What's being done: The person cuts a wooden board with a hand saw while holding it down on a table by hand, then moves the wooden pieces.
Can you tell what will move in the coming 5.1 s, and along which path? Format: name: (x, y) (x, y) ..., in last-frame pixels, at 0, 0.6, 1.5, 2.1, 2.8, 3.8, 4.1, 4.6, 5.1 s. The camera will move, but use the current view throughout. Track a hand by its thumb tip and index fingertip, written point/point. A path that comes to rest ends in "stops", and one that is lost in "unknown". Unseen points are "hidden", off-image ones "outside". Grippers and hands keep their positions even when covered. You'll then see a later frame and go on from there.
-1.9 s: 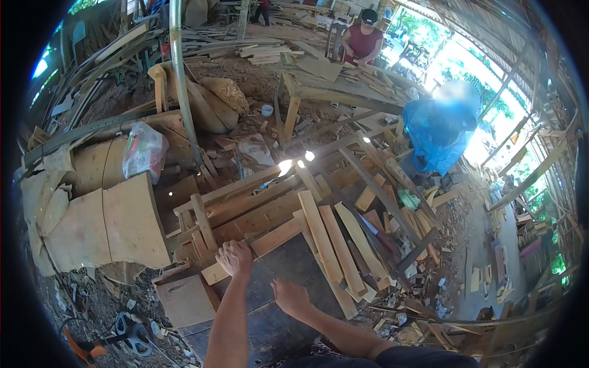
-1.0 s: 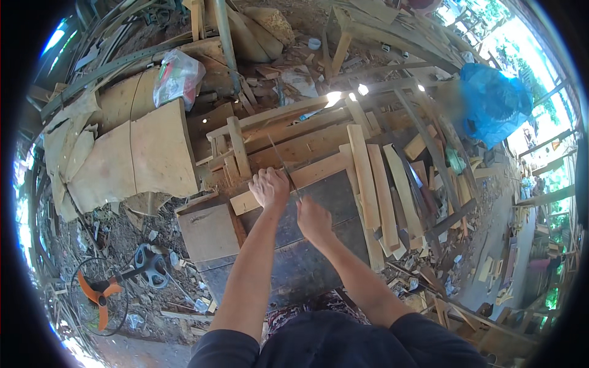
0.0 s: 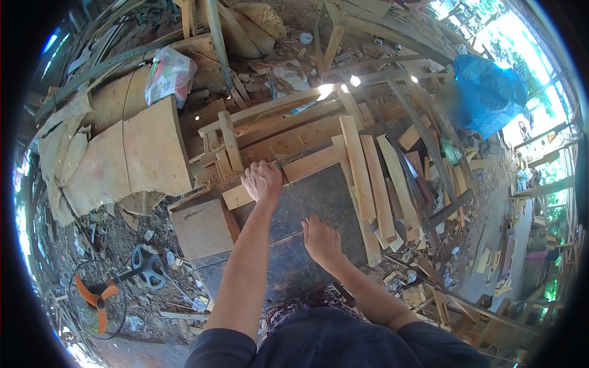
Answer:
thin-bladed hand saw: (296, 200) (285, 165) (292, 189) (287, 169) (287, 164) (295, 198) (287, 182) (293, 201) (290, 177)
right hand: (304, 221)/(311, 223) (296, 195)/(304, 197) (300, 213)/(308, 214) (297, 203)/(305, 205) (298, 199)/(305, 202) (301, 220)/(308, 220) (297, 206)/(304, 207) (301, 222)/(308, 224) (300, 212)/(306, 214)

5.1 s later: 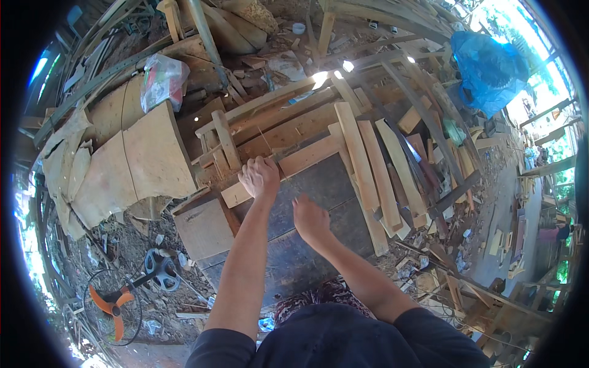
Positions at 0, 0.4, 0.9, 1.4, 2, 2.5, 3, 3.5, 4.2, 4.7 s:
thin-bladed hand saw: (283, 173) (281, 169) (275, 160) (282, 190) (276, 157) (281, 176) (290, 195) (307, 208) (344, 218) (318, 199)
light wooden board with saw cut: (279, 169) (279, 168) (279, 170) (272, 173) (282, 169) (278, 171) (276, 174) (279, 170) (283, 182) (283, 179)
left hand: (263, 160)/(261, 167) (262, 160)/(261, 166) (263, 161)/(262, 166) (260, 162)/(258, 167) (265, 160)/(264, 166) (263, 161)/(261, 167) (261, 163)/(259, 169) (263, 161)/(262, 165) (283, 191)/(270, 177) (276, 191)/(270, 173)
right hand: (296, 208)/(302, 209) (295, 205)/(302, 206) (292, 197)/(299, 199) (295, 211)/(303, 213) (290, 193)/(297, 194) (293, 203)/(301, 204) (297, 215)/(304, 216) (321, 246)/(327, 245) (357, 254)/(359, 254) (336, 235)/(339, 235)

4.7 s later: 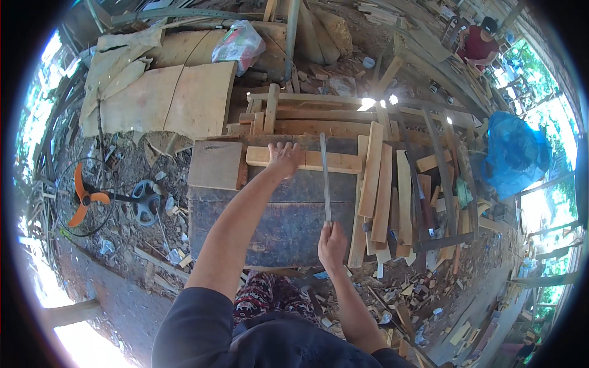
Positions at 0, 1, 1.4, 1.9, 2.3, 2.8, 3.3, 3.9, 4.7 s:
thin-bladed hand saw: (326, 187) (311, 154) (309, 169) (305, 164) (304, 165) (302, 185) (306, 157) (301, 154) (301, 154)
light wooden board with saw cut: (304, 160) (307, 161) (307, 162) (305, 161) (303, 160) (301, 161) (305, 158) (297, 147) (297, 146)
left hand: (293, 167)/(296, 151) (297, 166)/(300, 153) (294, 169)/(297, 154) (292, 171)/(297, 152) (292, 171)/(295, 151) (289, 171)/(292, 150) (294, 170)/(294, 148) (285, 157)/(288, 137) (287, 157)/(288, 138)
right hand: (326, 226)/(328, 228) (308, 186)/(313, 188) (306, 195)/(310, 199) (306, 192)/(310, 195) (305, 194)/(308, 196) (304, 207)/(306, 210) (305, 185)/(308, 190) (303, 182)/(305, 184) (304, 181)/(305, 184)

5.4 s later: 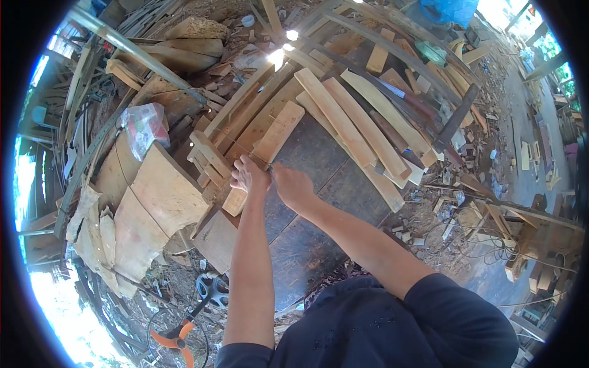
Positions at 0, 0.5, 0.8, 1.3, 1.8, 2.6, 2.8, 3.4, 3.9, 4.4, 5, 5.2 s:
thin-bladed hand saw: (255, 158) (268, 176) (256, 161) (273, 180) (278, 175) (274, 173) (259, 162) (283, 176) (258, 156) (277, 166) (270, 158) (267, 160)
light wooden board with saw cut: (260, 157) (257, 164) (260, 159) (256, 162) (258, 157) (257, 157) (259, 159) (266, 160) (270, 162) (277, 163) stops
left hand: (262, 176)/(246, 161) (258, 179)/(242, 165) (261, 176)/(245, 161) (259, 178)/(244, 163) (259, 177)/(244, 160) (259, 176)/(243, 159) (261, 174)/(245, 158) (262, 177)/(251, 163) (269, 177)/(254, 163) (215, 121)/(200, 129) (221, 121)/(219, 122) (219, 123)/(212, 126)
right hand: (279, 177)/(284, 176) (291, 191)/(295, 192) (278, 176)/(283, 176) (296, 193)/(303, 191) (301, 191)/(304, 190) (293, 190)/(296, 187) (284, 178)/(287, 176) (301, 191)/(308, 189) (288, 180)/(296, 179) (297, 189)/(307, 185) (295, 174)/(299, 183) (291, 170)/(293, 182)

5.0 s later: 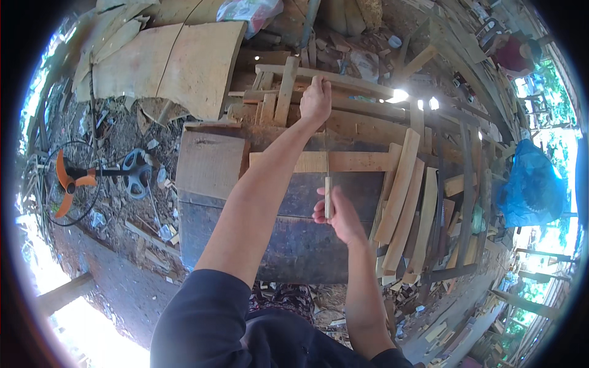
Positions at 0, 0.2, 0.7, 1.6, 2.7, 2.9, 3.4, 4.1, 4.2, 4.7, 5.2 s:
thin-bladed hand saw: (327, 155) (325, 153) (323, 141) (310, 156) (321, 151) (317, 160) (330, 149) (326, 160) (326, 149) (327, 146) (319, 148)
light wooden board with saw cut: (322, 162) (322, 162) (319, 161) (307, 144) (316, 145) (313, 145) (327, 146) (324, 149) (323, 149) (327, 148) (317, 137)
left hand: (328, 83)/(323, 80) (327, 82)/(316, 76) (311, 173)/(309, 145) (291, 160)/(300, 135) (302, 161)/(309, 135) (299, 160)/(307, 136) (310, 154)/(317, 140) (312, 154)/(317, 138) (313, 153)/(319, 137) (312, 152)/(317, 142) (305, 145)/(310, 134)
right hand: (333, 190)/(322, 196) (337, 186)/(321, 191) (320, 186)/(323, 187) (311, 190)/(311, 190) (321, 184)/(321, 183) (318, 190)/(317, 191) (328, 183)/(329, 186) (326, 197)/(329, 197) (327, 186)/(330, 184) (326, 178)/(329, 182) (326, 187)/(329, 192)

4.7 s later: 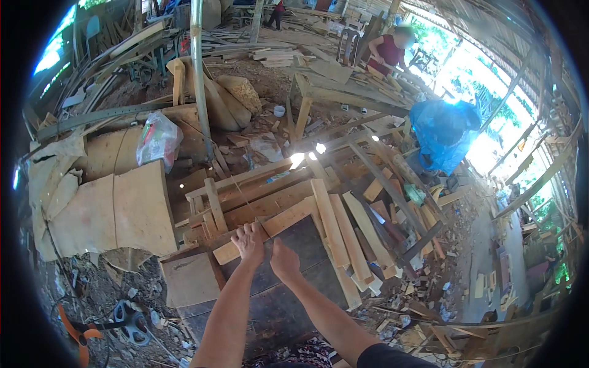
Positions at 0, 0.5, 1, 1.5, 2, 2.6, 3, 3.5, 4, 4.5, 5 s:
thin-bladed hand saw: (261, 228) (257, 233) (256, 221) (300, 265) (285, 245) (263, 234) (262, 236) (263, 237) (266, 248) (255, 240) (254, 234)
left hand: (255, 238)/(254, 229) (248, 236)/(246, 227) (251, 236)/(250, 226) (251, 238)/(248, 226) (260, 247)/(252, 230) (255, 241)/(252, 232) (254, 242)/(252, 231) (251, 241)/(250, 229) (249, 235)/(240, 220) (238, 189)/(238, 192) (239, 196)/(224, 187)
right hand: (274, 249)/(279, 251) (278, 255)/(283, 257) (270, 243)/(274, 243) (314, 293)/(319, 295) (303, 283)/(306, 285) (278, 261)/(282, 263) (278, 265)/(282, 267) (279, 264)/(283, 266) (276, 269)/(281, 271) (271, 266)/(278, 267) (267, 255)/(271, 257)

